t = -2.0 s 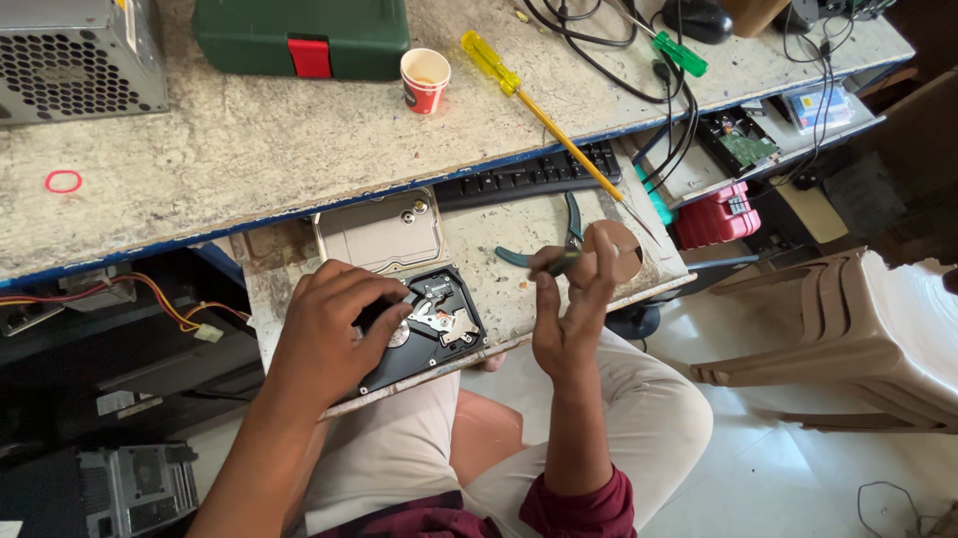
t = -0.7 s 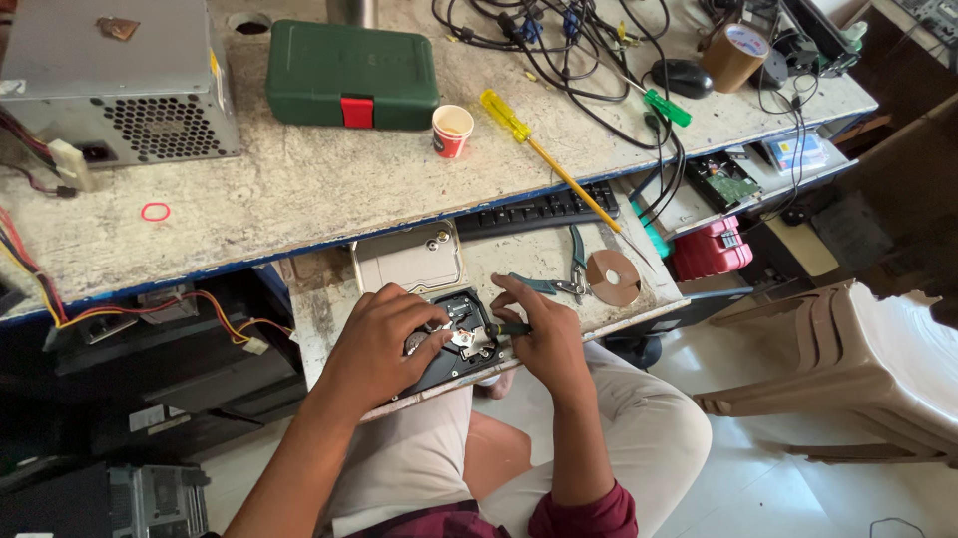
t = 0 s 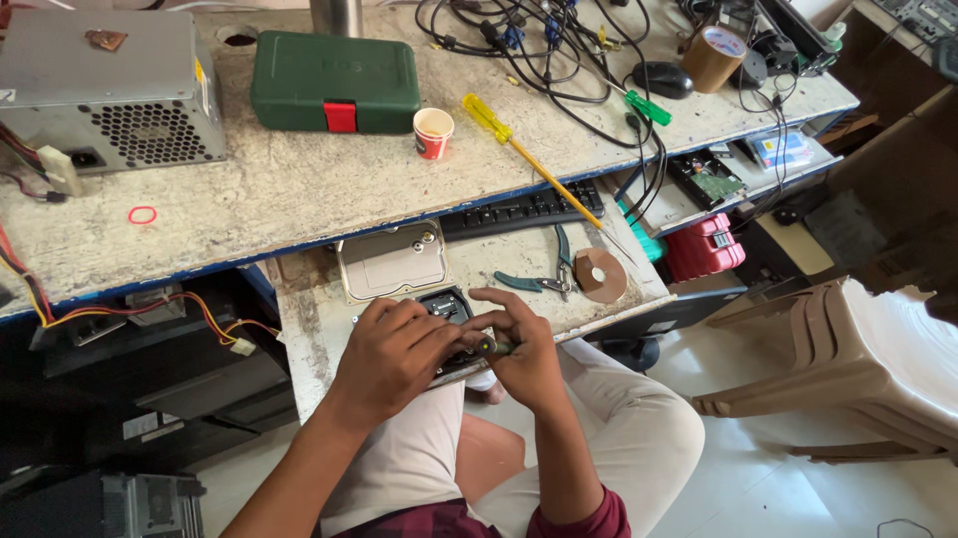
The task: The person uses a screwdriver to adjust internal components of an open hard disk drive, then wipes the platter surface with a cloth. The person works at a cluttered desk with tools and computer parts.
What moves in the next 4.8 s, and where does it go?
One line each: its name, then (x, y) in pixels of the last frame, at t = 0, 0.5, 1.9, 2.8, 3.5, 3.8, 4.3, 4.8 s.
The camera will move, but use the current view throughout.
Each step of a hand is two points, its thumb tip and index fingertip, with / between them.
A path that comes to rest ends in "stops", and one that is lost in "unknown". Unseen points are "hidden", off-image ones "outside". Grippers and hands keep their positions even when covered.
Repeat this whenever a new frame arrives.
dark green precision screwdriver: (485, 345) (520, 336) (557, 331) (540, 322) (507, 325) (517, 323) (514, 322) (589, 317)
left hand: (452, 349)/(455, 329) (450, 342)/(452, 323) (456, 360)/(473, 351) (468, 369)/(476, 320) (467, 371)/(474, 319) (464, 370)/(474, 320) (447, 367)/(471, 324) (451, 365)/(459, 363)
right hand: (468, 334)/(474, 294) (493, 338)/(501, 300) (537, 324)/(540, 302) (528, 333)/(573, 285) (501, 337)/(523, 292) (507, 338)/(539, 292) (504, 337)/(538, 291) (578, 318)/(642, 287)

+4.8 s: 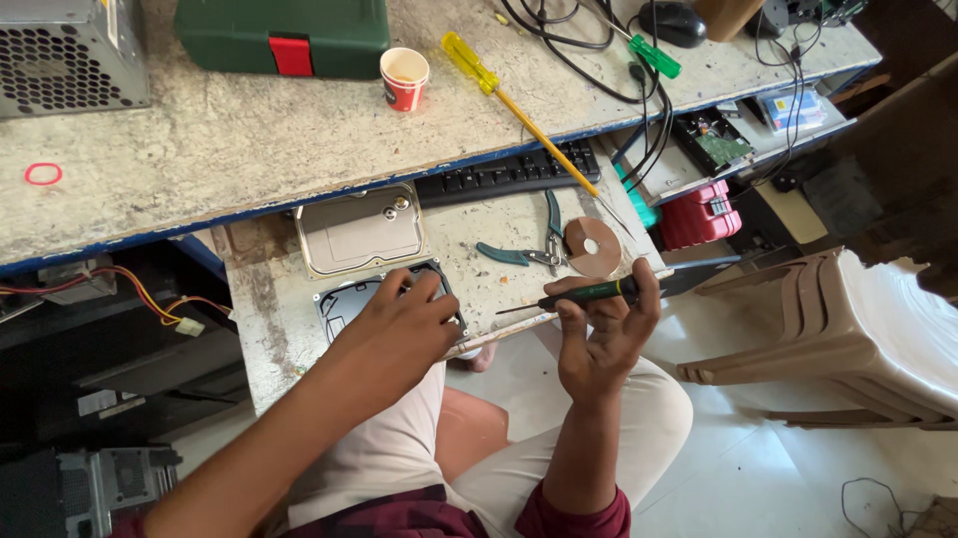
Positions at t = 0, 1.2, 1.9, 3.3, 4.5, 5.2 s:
dark green precision screwdriver: (578, 296) (493, 296) (611, 264) (504, 291) (499, 299) (495, 300)
left hand: (426, 346)/(435, 343) (420, 334)/(433, 316) (422, 329)/(434, 310) (416, 340)/(436, 288) stops
right hand: (565, 296)/(638, 263) (479, 311)/(514, 259) (600, 266)/(665, 235) (487, 301)/(535, 259) (482, 311)/(524, 264) (480, 312)/(518, 265)

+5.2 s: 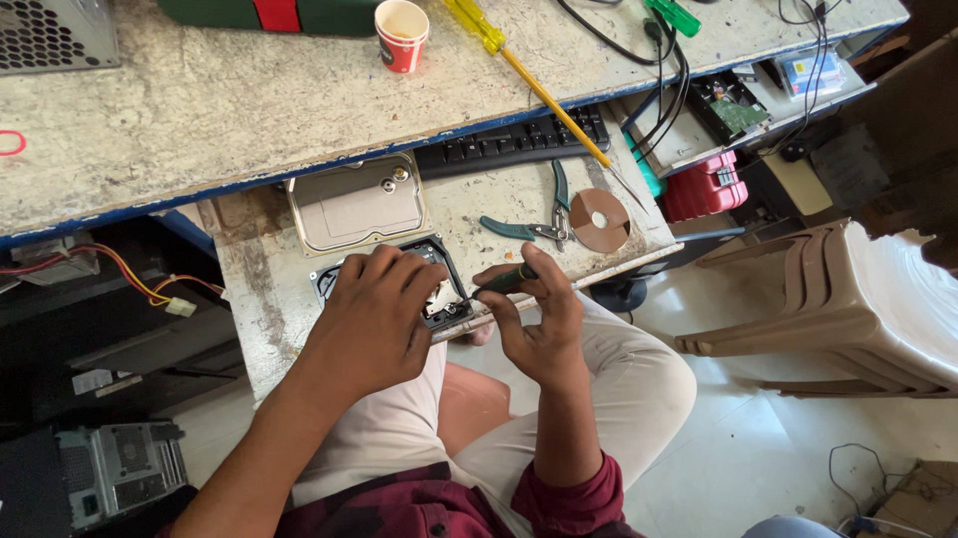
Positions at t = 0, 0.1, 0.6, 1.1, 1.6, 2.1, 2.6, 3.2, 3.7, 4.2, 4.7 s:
dark green precision screwdriver: (501, 282) (500, 283) (532, 281) (580, 275) (568, 238) (582, 232) (582, 258) (506, 291) stops
left hand: (419, 325)/(440, 275) (420, 323)/(439, 276) (438, 323)/(443, 313) (448, 320)/(449, 318) (412, 359)/(399, 228) (423, 318)/(425, 298) (430, 331)/(443, 322) (443, 351)/(444, 324) (450, 340)/(443, 327) stops
right hand: (485, 294)/(528, 246) (484, 297)/(527, 246) (514, 288)/(579, 244) (564, 278)/(640, 242) (554, 244)/(621, 197) (567, 236)/(633, 199) (564, 263)/(642, 223) (488, 305)/(524, 258) (485, 305)/(520, 269) (491, 304)/(537, 267) (487, 306)/(529, 266)

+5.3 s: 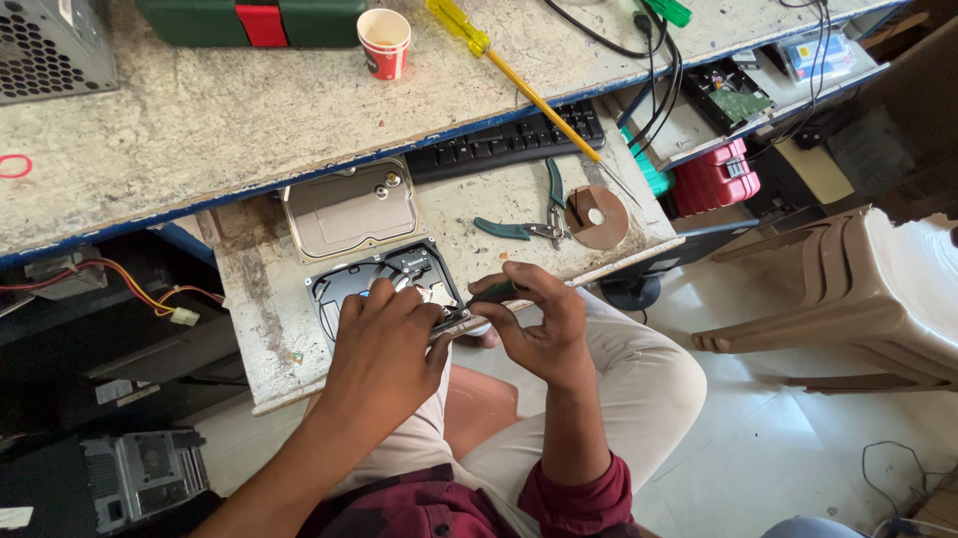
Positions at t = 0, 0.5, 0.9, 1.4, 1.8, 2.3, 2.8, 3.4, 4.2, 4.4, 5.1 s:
dark green precision screwdriver: (489, 294) (499, 294) (512, 296) (526, 291) (529, 292) (522, 297) (498, 286) (435, 289) (474, 295) (485, 293) (490, 286)
left hand: (448, 341)/(435, 325) (445, 342)/(436, 330) (446, 340)/(433, 331) (448, 338)/(442, 322) (454, 337)/(448, 317) (449, 335)/(441, 318) (450, 336)/(441, 319) (445, 341)/(443, 320) (379, 383)/(377, 243) (385, 375)/(376, 241) (389, 373)/(382, 297)
right hand: (477, 306)/(512, 266) (487, 304)/(522, 263) (498, 306)/(548, 291) (518, 295)/(567, 281) (521, 297)/(570, 288) (509, 303)/(561, 291) (469, 299)/(521, 246) (439, 302)/(429, 249) (463, 294)/(472, 256) (477, 293)/(495, 250) (496, 287)/(509, 243)

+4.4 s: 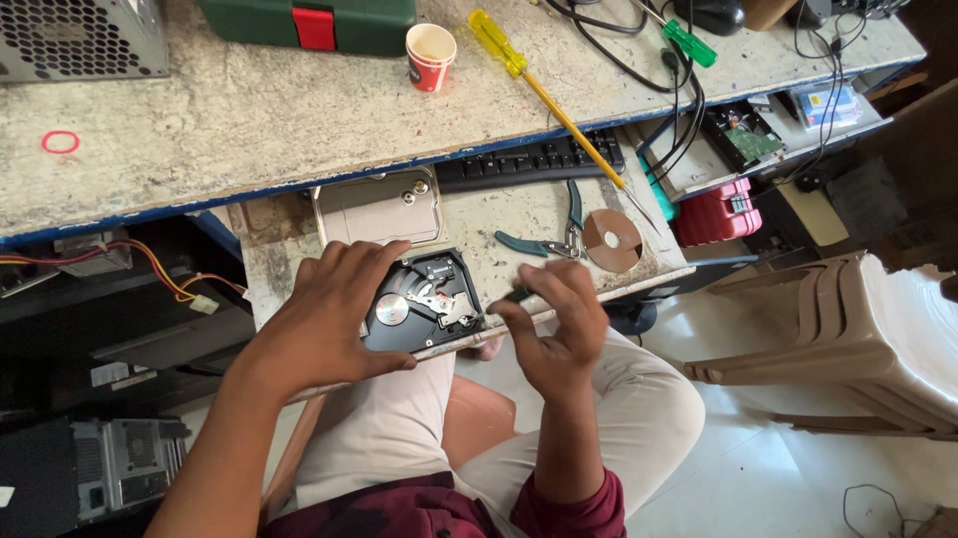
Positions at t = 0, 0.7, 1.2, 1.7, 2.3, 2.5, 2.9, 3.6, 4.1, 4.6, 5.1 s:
dark green precision screwdriver: (513, 297) (518, 291) (513, 286) (516, 284) (517, 281) (514, 290) (516, 280) (512, 295) (514, 297) (509, 286) (584, 276)
left hand: (404, 371)/(406, 239) (408, 369)/(407, 294) (406, 369)/(394, 300) (407, 369)/(391, 296) (409, 367)/(385, 307) (411, 367)/(404, 295) (409, 365)/(375, 311) (408, 367)/(379, 309) (409, 365)/(379, 306) (410, 366)/(383, 305) (422, 364)/(420, 292)
right hand: (504, 298)/(529, 257) (521, 293)/(542, 251) (509, 292)/(536, 245) (495, 297)/(522, 251) (514, 289)/(543, 246) (507, 296)/(536, 261) (507, 296)/(538, 250) (499, 298)/(523, 263) (508, 301)/(524, 270) (502, 292)/(518, 257) (584, 277)/(637, 238)

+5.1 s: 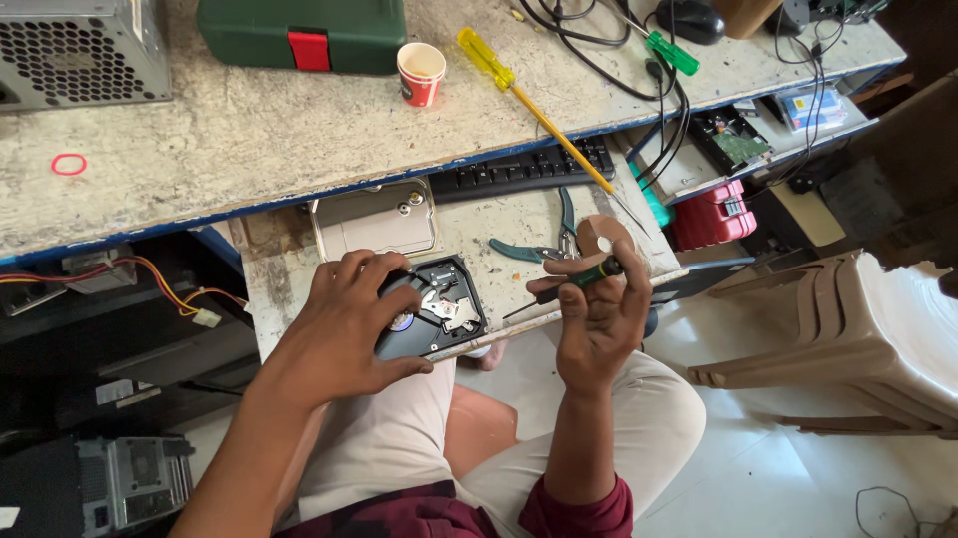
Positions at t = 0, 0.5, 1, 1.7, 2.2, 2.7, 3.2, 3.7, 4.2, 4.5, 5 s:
dark green precision screwdriver: (570, 282) (574, 285) (568, 282) (568, 283) (566, 281) (566, 280) (565, 281) (563, 280) (562, 280) (522, 274) (510, 273)

